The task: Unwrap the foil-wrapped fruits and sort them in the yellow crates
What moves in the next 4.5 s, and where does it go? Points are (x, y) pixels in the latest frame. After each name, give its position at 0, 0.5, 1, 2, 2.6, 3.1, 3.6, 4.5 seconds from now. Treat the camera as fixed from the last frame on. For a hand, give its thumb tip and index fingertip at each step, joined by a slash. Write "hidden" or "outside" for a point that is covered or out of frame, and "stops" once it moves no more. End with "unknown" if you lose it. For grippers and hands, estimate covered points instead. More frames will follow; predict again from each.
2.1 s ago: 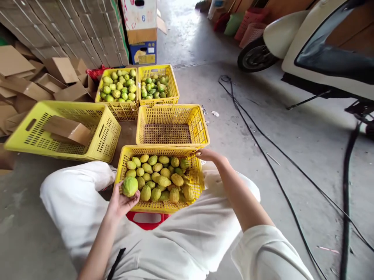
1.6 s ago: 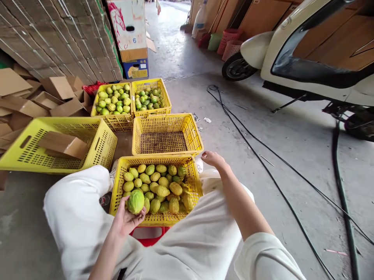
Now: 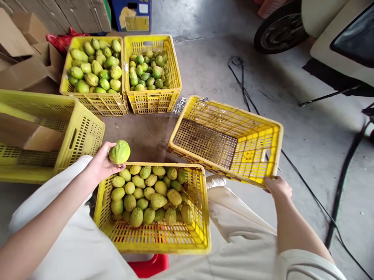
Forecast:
yellow crate of yellowish fruit: (152, 207) (152, 207) (153, 207) (153, 169) (148, 162) stops
bumpy green citron: (120, 152) (122, 151) (120, 155) (99, 149) (104, 138) (107, 134) (126, 146) (135, 141)
pale yellow-green citron: hidden hidden hidden hidden hidden (140, 151) (151, 150) (156, 146)
left hand: (117, 144)/(120, 147) (120, 143)/(122, 146) (117, 146)/(119, 150) (93, 140)/(99, 143) (99, 131)/(101, 136) (101, 129)/(104, 132) (121, 141)/(125, 140) (131, 140)/(133, 136)

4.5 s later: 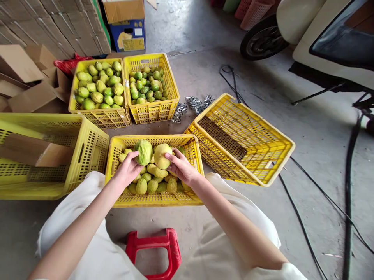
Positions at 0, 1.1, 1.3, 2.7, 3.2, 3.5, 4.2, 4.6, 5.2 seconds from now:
pale yellow-green citron: (163, 156) (161, 149) (160, 152) (159, 153) (165, 149) stops
left hand: (139, 151)/(140, 148) (134, 149)/(137, 143) (134, 148)/(138, 142) (131, 145)/(136, 142) (136, 149)/(136, 142) stops
right hand: (164, 153)/(166, 150) (165, 154)/(166, 149) (161, 161)/(162, 147) (163, 153)/(164, 150) (170, 146)/(169, 147) (173, 143)/(168, 147) (166, 148)/(164, 147) stops

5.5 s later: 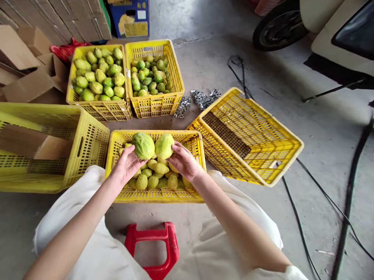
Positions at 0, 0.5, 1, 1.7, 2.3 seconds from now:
pale yellow-green citron: (164, 146) (164, 147) (163, 147) (169, 144) (172, 145)
right hand: (171, 146)/(169, 143) (168, 148)/(169, 143) (167, 148)/(168, 146) (174, 143)/(174, 139) (176, 143)/(176, 137)

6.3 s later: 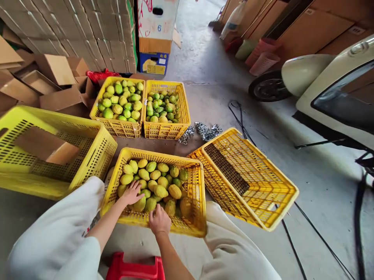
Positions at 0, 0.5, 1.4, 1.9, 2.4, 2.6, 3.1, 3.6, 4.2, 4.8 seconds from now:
small smooth yellow citron: hidden hidden (129, 170) (140, 185) (137, 180) (133, 173) (146, 166) (148, 166) (152, 166) (149, 163)
large bumpy yellow citron: (161, 191) (161, 191) (161, 191) (161, 191) (158, 189) (160, 186) (176, 178) (190, 173) (206, 163) (200, 165)
left hand: (144, 194)/(145, 185) (136, 191)/(140, 182) (129, 184)/(131, 175) (139, 180)/(141, 182) (133, 177)/(135, 174) (130, 170)/(136, 168) (141, 166)/(143, 159) (143, 165)/(147, 158) (149, 165)/(153, 161) (145, 159)/(150, 158)
right hand: (155, 209)/(155, 209) (154, 207)/(155, 208) (154, 206)/(153, 208) (164, 197)/(165, 187) (158, 198)/(159, 186) (158, 189)/(163, 179) (185, 175)/(178, 172) (199, 176)/(198, 167) (219, 157)/(205, 156) (211, 158)/(200, 158)

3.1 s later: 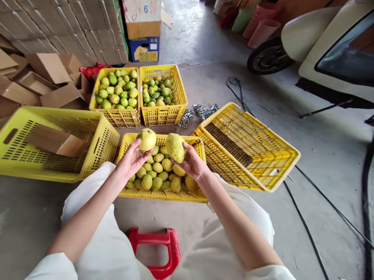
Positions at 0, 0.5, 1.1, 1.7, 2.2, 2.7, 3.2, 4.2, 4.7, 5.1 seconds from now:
large bumpy yellow citron: (175, 148) (187, 139) (201, 131) (196, 133) (192, 136) (190, 142) (181, 145) (181, 138) (183, 134) (188, 133)
left hand: (141, 140)/(143, 135) (143, 138)/(146, 134) (149, 139)/(153, 137) (145, 135)/(150, 134) (147, 135)/(149, 135) (146, 135)/(148, 134) (146, 133)/(153, 135) (145, 134)/(150, 134) stops
right hand: (182, 142)/(177, 144) (194, 139)/(194, 135) (213, 123)/(201, 125) (205, 125)/(196, 128) (200, 129)/(197, 130) (196, 132)/(192, 132) (185, 136)/(179, 139) (185, 136)/(184, 136) (187, 136)/(188, 134) (190, 137)/(191, 134)

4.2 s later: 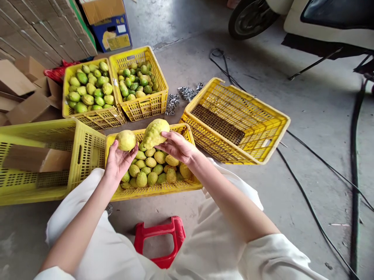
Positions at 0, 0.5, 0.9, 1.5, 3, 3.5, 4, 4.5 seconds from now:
large bumpy yellow citron: (155, 134) (156, 128) (159, 127) (164, 124) (160, 127) (157, 130) (155, 130) (160, 126)
right hand: (158, 132)/(159, 131) (160, 131)/(163, 127) (161, 132)/(165, 127) (164, 135)/(166, 118) (162, 133)/(163, 118) (164, 131)/(164, 119) (165, 129)/(160, 126) (166, 129)/(161, 126)

